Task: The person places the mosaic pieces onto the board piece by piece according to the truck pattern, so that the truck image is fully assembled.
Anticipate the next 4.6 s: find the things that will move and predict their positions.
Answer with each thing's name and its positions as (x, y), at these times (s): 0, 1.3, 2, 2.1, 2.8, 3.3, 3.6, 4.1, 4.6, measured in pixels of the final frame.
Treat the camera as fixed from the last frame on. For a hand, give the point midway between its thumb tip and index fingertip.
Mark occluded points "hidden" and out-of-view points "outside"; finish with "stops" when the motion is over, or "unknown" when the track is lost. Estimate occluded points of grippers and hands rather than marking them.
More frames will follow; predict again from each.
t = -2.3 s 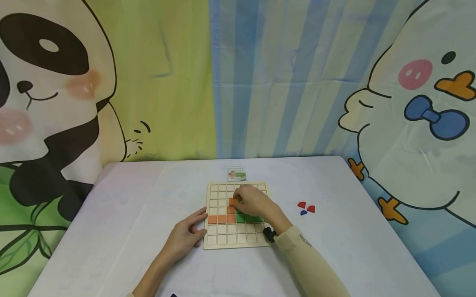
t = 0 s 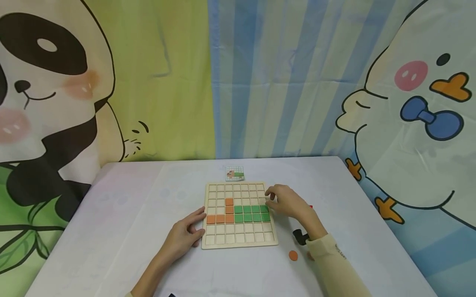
red quarter-circle tile: (300, 204) (300, 204) (299, 203) (298, 203) (289, 203) (276, 205) (270, 205) (257, 204) (246, 205)
right hand: (264, 201) (300, 207) (301, 208) (300, 208) (291, 207) (278, 207) (271, 207) (258, 208) (247, 207)

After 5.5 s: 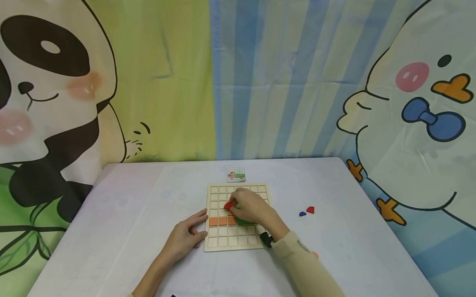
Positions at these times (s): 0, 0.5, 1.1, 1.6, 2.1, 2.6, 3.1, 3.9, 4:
right hand: (228, 207) (225, 207) (223, 205) (226, 204) (246, 201) (278, 203) (299, 209) (311, 214) (312, 214)

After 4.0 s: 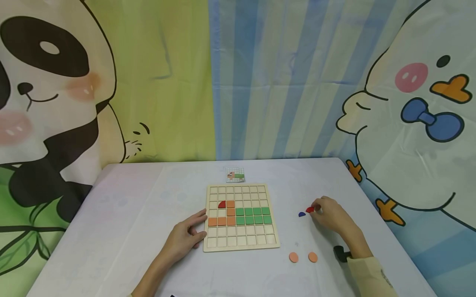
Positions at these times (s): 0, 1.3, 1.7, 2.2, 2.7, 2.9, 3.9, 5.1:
red quarter-circle tile: (310, 210) (288, 209) (273, 208) (260, 210) (246, 210) (240, 210) (216, 213) (213, 213)
right hand: (311, 214) (288, 213) (273, 212) (259, 214) (245, 213) (238, 213) (215, 215) (225, 212)

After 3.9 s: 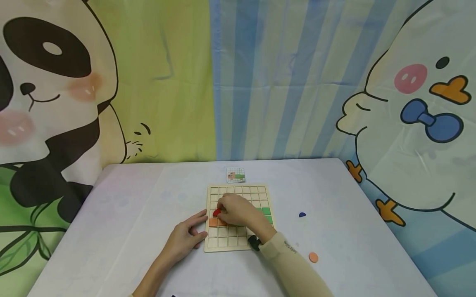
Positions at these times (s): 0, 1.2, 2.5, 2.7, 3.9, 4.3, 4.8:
blue semicircle tile: (302, 214) (302, 214) (302, 214) (302, 215) (302, 214) (300, 213) (287, 212)
right hand: (216, 215) (225, 212) (300, 217) (302, 217) (302, 218) (301, 218) (287, 215)

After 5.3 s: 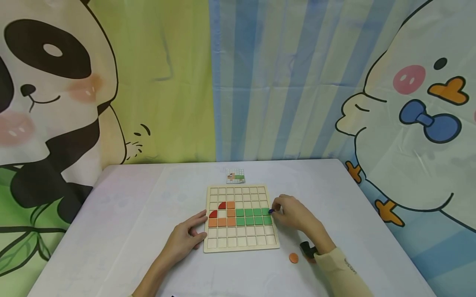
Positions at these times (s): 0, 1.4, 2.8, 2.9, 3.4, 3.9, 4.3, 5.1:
blue semicircle tile: (271, 211) (232, 213) (222, 214) stops
right hand: (271, 215) (231, 216) (220, 215) (220, 214) (233, 210) (254, 218) (274, 226) (306, 256)

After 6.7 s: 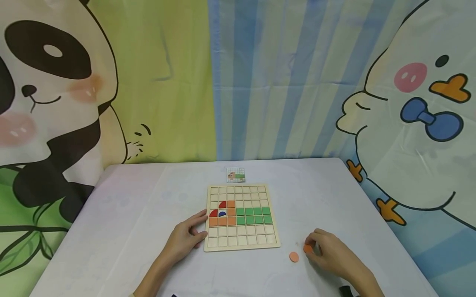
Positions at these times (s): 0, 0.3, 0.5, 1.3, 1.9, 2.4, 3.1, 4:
orange round tile: (308, 249) (302, 245) (296, 242) (275, 228) (263, 229) stops
right hand: (304, 254) (298, 250) (292, 245) (271, 230) (259, 232) (258, 232) (280, 240) (292, 262)

